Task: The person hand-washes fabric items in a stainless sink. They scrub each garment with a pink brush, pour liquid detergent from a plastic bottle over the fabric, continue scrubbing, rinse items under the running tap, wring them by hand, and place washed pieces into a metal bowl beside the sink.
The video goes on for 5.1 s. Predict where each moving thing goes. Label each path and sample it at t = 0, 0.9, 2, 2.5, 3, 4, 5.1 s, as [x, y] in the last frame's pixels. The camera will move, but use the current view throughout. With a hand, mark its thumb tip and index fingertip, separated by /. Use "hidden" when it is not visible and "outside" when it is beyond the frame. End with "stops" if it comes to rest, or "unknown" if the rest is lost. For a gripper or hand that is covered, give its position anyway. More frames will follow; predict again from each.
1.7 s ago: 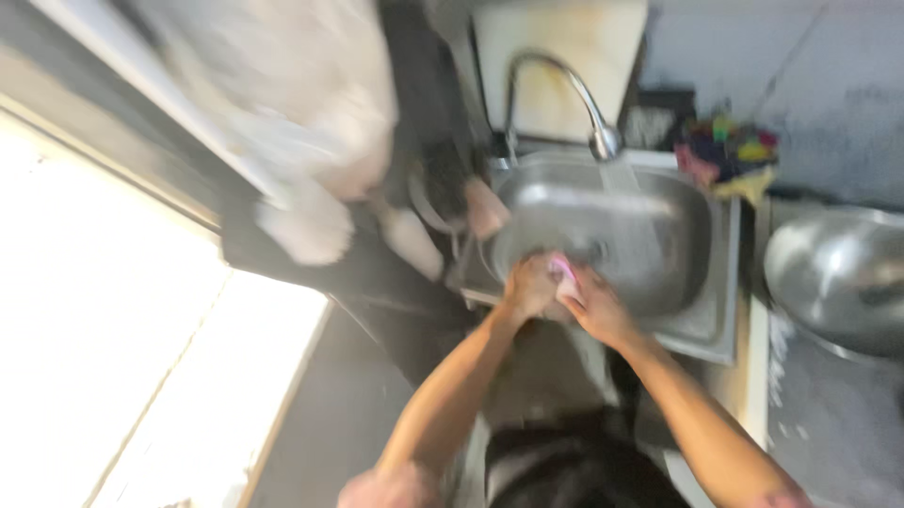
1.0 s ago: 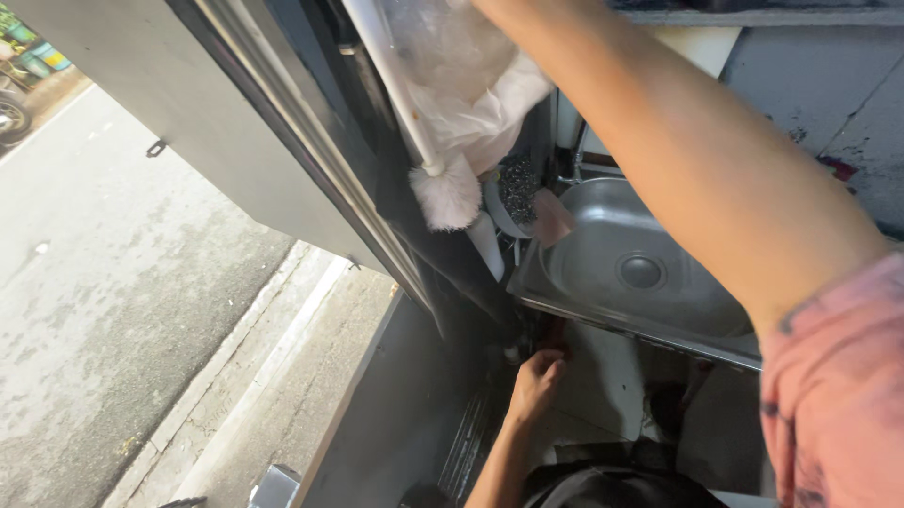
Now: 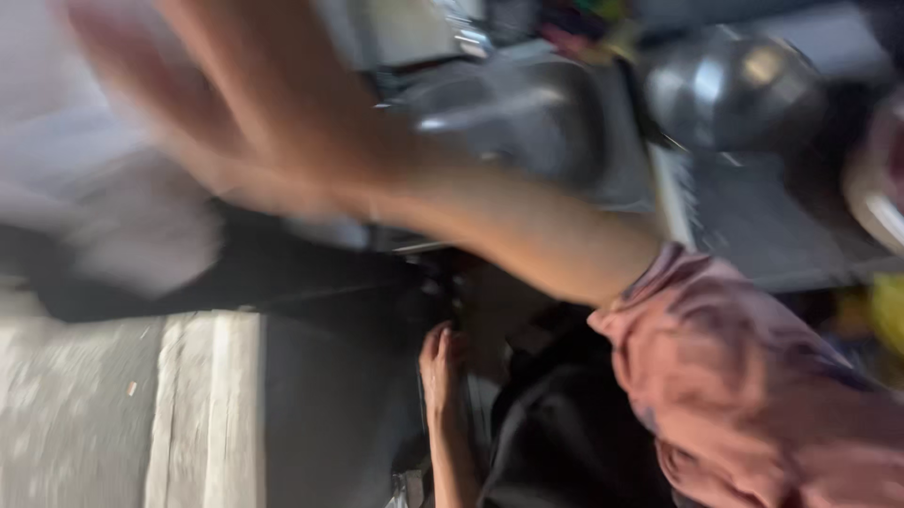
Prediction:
stainless steel bowl: [734, 92] [623, 55] [507, 111] [504, 107] [517, 102] [564, 59] [607, 123]
left hand: [450, 335]/[455, 326] [523, 118]/[514, 102] [488, 64]/[466, 45] [522, 100]/[493, 86] [528, 157]/[530, 146] [436, 84]/[399, 82] [538, 202]/[541, 202]

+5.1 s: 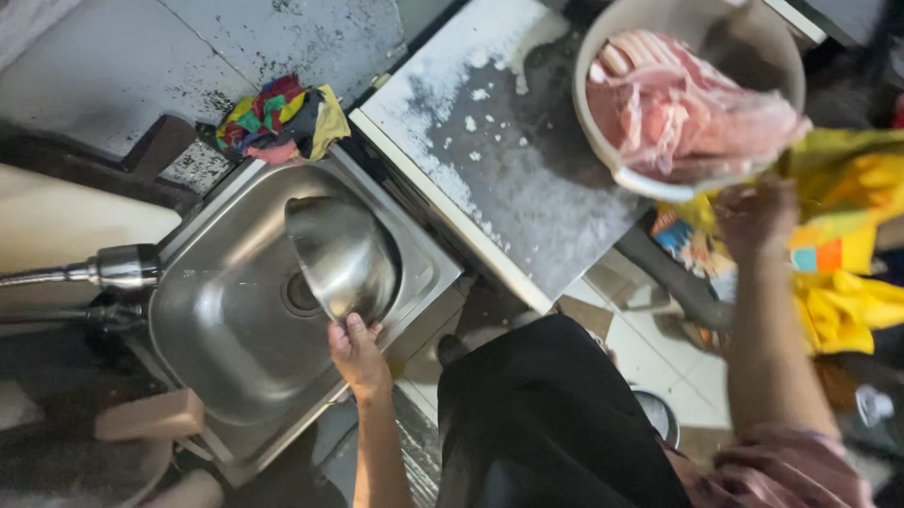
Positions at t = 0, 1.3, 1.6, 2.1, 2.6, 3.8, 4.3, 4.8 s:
stainless steel bowl: [342, 258] [316, 298] [371, 438] outside hidden hidden hidden hidden
metal pot with a plastic bag inside: hidden hidden [622, 461] [622, 461] [622, 461] [622, 461] [615, 452] [604, 414]
left hand: [353, 314]/[357, 309] [331, 337]/[325, 325] [427, 401]/[413, 400] outside outside [652, 412]/[643, 408] [618, 422]/[610, 422] [636, 392]/[629, 392]
right hand: [784, 172]/[753, 173] [518, 174]/[519, 183] [456, 311]/[458, 327] [548, 338]/[548, 345] [557, 317]/[556, 319] [564, 282]/[574, 290] unknown

